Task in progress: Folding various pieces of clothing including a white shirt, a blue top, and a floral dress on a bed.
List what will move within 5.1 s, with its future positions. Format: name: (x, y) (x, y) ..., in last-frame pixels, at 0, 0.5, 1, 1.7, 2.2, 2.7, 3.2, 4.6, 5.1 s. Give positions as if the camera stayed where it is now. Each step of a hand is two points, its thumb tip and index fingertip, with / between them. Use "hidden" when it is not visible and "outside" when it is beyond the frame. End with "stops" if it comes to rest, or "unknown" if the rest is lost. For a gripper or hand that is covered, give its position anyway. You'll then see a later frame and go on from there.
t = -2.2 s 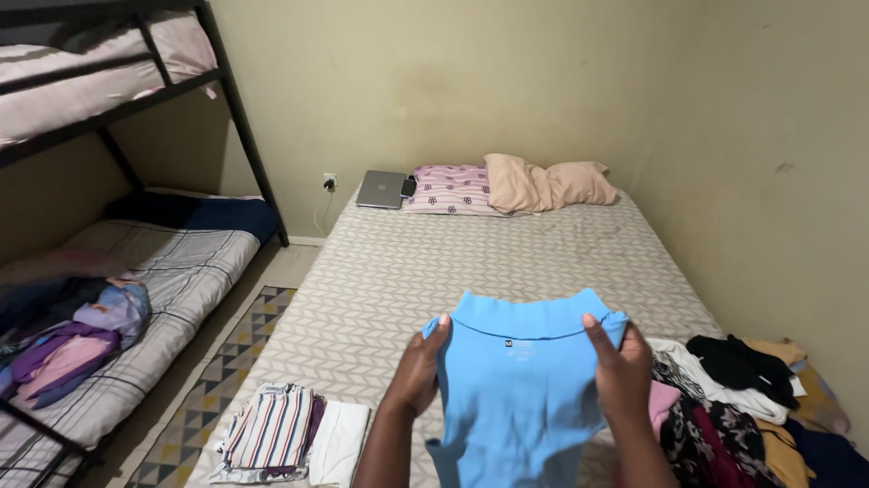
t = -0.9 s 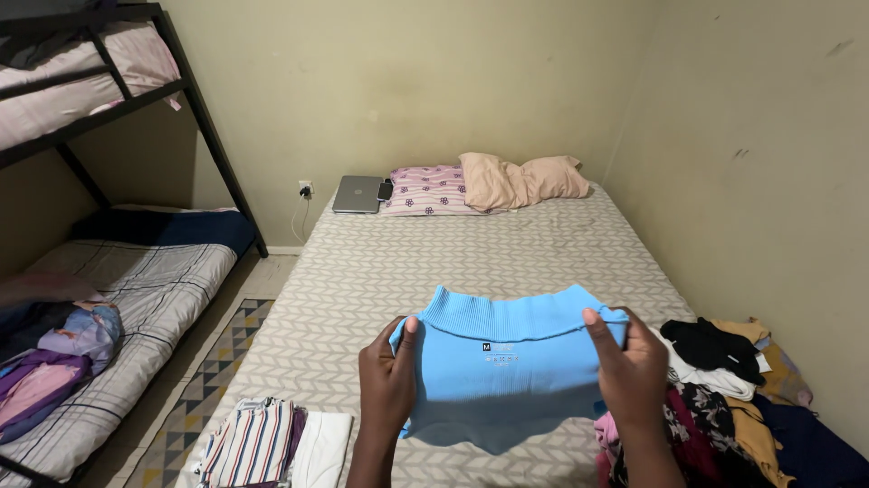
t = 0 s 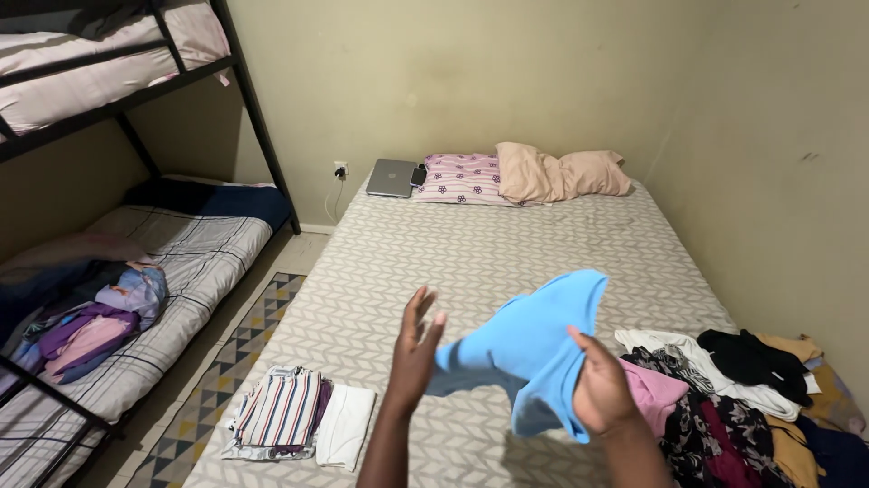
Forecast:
light blue sleeveless top: (532, 352) (524, 393) (508, 386) (500, 360) (515, 370) (511, 374) (518, 371) (465, 393) (385, 335)
left hand: (442, 316)/(421, 285) (432, 341)/(443, 341) (427, 315)/(440, 314) (400, 307)/(414, 304) (386, 311)/(404, 308) (389, 310)/(405, 310) (404, 318)/(425, 323) (416, 359)/(408, 340) (447, 331)/(444, 310)
right hand: (572, 329)/(543, 319) (625, 327)/(595, 318) (585, 362)/(558, 346) (606, 345)/(590, 337) (647, 329)/(627, 321) (640, 348)/(610, 333) (655, 338)/(617, 313) (574, 358)/(568, 348) (452, 379)/(465, 335)

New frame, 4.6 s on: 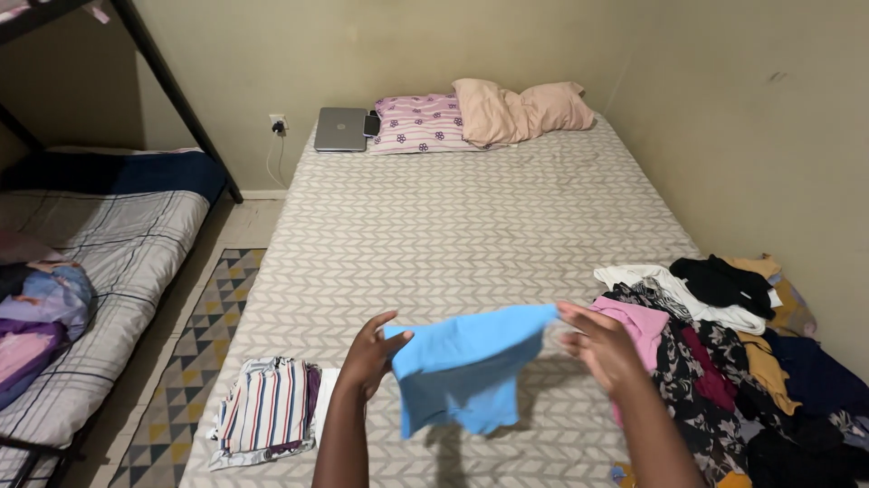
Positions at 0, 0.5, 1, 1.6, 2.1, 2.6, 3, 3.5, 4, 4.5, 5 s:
light blue sleeveless top: (464, 363) (375, 315) (487, 353) (502, 234) (483, 376) (483, 376) (490, 371) (489, 385) (497, 415) (495, 405) (493, 401)
left hand: (410, 335)/(397, 315) (441, 303)/(434, 280) (426, 290)/(425, 273) (422, 226)/(414, 195) (419, 447)/(420, 440) (433, 427)/(434, 422) (442, 451)/(440, 437) (449, 443)/(446, 428) (428, 415)/(416, 416) (428, 408)/(439, 402) (434, 403)/(440, 395)
right hand: (570, 316)/(561, 306) (452, 352)/(459, 304) (541, 363)/(535, 348) (608, 257)/(605, 243) (571, 464)/(561, 453) (564, 460)/(554, 449) (559, 477)/(557, 466) (568, 465)/(563, 463) (567, 408)/(570, 407) (550, 391)/(551, 395) (552, 396)/(550, 395)

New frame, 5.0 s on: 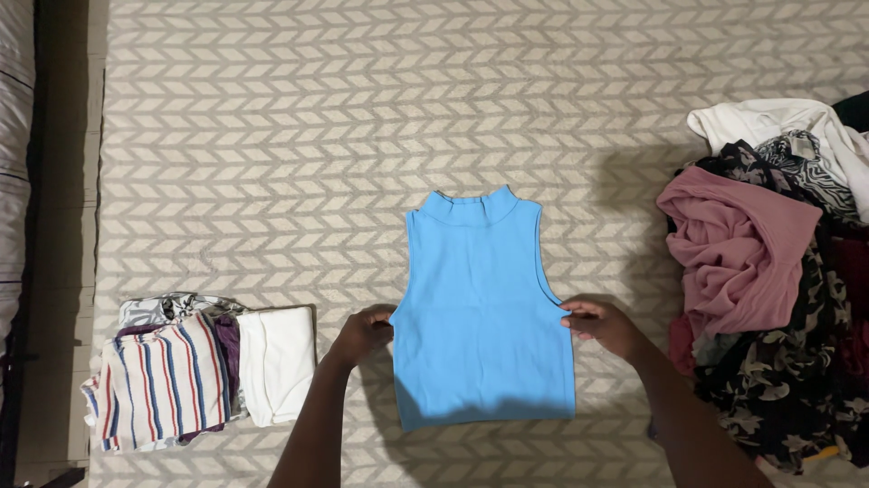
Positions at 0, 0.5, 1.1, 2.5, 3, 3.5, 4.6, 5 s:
light blue sleeveless top: (479, 314) (486, 308) (490, 311) (488, 336) (485, 308) stops
left hand: (394, 332)/(403, 318) (394, 327)/(400, 323) (407, 323)/(397, 326) (439, 270)/(428, 276) (467, 301)/(467, 276) (441, 331)/(430, 299) (459, 373)/(455, 336) (423, 373)/(421, 340)
right hand: (563, 321)/(559, 312) (571, 311)/(578, 311) (577, 305)/(587, 316) (530, 241)/(530, 233) (501, 277)/(493, 265) (526, 329)/(546, 296) (487, 340)/(475, 313) (547, 358)/(563, 326)

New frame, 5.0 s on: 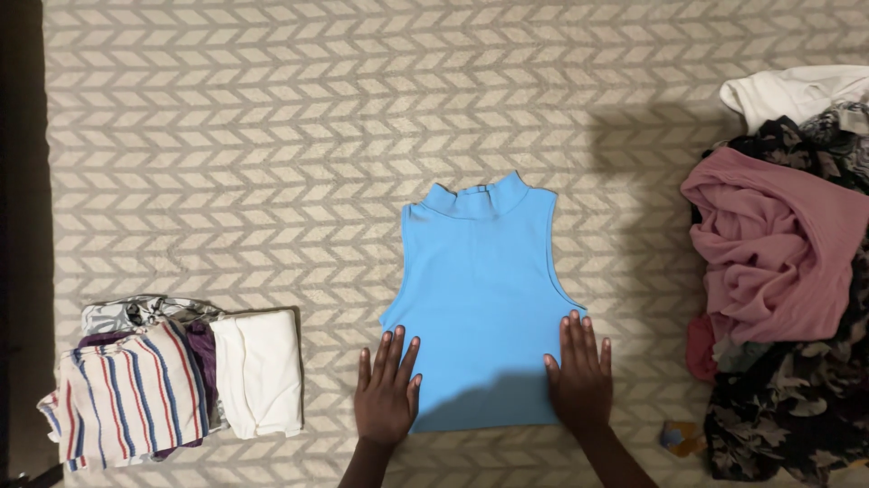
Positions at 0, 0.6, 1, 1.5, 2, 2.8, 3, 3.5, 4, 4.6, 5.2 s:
light blue sleeveless top: (482, 309) (482, 309) (482, 309) (482, 309) (488, 269) (479, 278) (479, 278) (479, 278) (485, 286) (475, 280) (475, 280)
left hand: (417, 374)/(414, 338) (435, 422)/(418, 377) (468, 312)/(463, 277) (440, 209)/(388, 180) (431, 166)/(423, 163) (465, 241)/(455, 209) (458, 235)/(449, 204) (415, 233)/(400, 206) (419, 228)/(411, 254) (415, 253)/(409, 243) (459, 300)/(449, 269)
right hand: (550, 355)/(568, 321) (558, 422)/(571, 380) (485, 321)/(478, 287) (534, 179)/(548, 159) (529, 145)/(539, 151) (474, 234)/(485, 201) (494, 224)/(516, 193) (502, 226)/(519, 195) (544, 218)/(553, 233) (541, 235)/(545, 229) (500, 293)/(509, 260)

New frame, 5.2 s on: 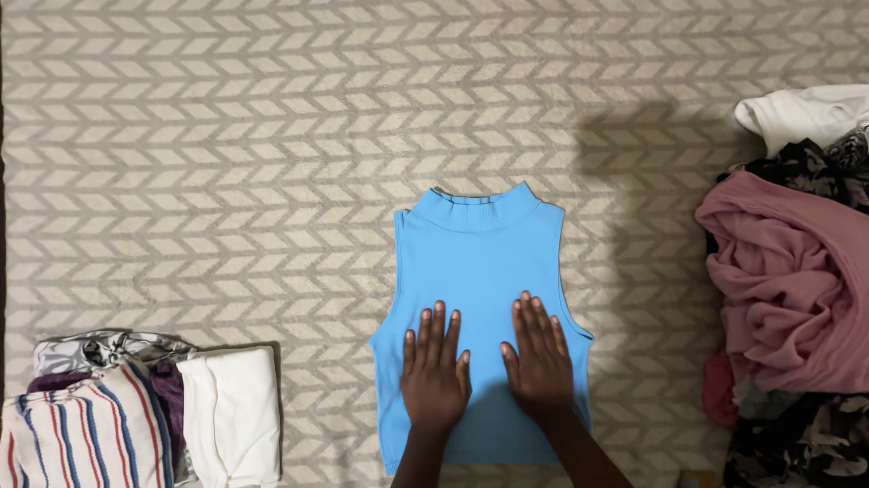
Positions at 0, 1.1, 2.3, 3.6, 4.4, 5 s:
light blue sleeveless top: (481, 332) (481, 332) (481, 332) (480, 338) (427, 340) (428, 339)
left hand: (463, 350)/(452, 314) (422, 390)/(406, 355) (446, 323)/(427, 287) (383, 378)/(359, 351) (371, 376)/(362, 358) (396, 400)/(391, 384)
right hand: (507, 342)/(518, 304) (539, 388)/(566, 353) (483, 326)/(502, 284) (538, 400)/(555, 348) (395, 448)/(390, 375) (433, 217)/(413, 194)

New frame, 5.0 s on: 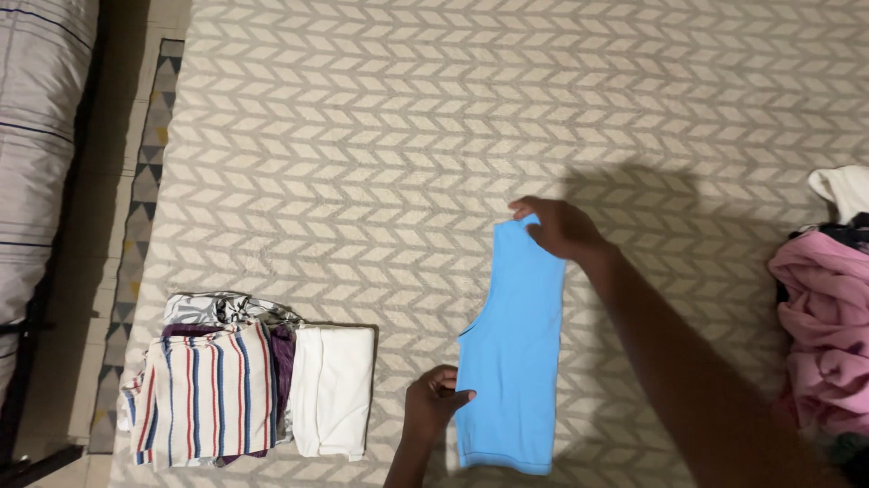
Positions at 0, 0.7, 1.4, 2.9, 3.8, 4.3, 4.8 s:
left hand: (472, 393)/(466, 378) (469, 357)/(459, 375) (462, 354)/(457, 361) (495, 449)/(498, 427) (509, 338)/(505, 304) (516, 340)/(508, 299) (449, 380)/(487, 362)
right hand: (532, 229)/(517, 207) (526, 325)/(516, 311) (494, 466)/(478, 436) (533, 445)/(520, 434) (509, 310)/(513, 274) (510, 289)/(508, 254) (560, 372)/(528, 348)

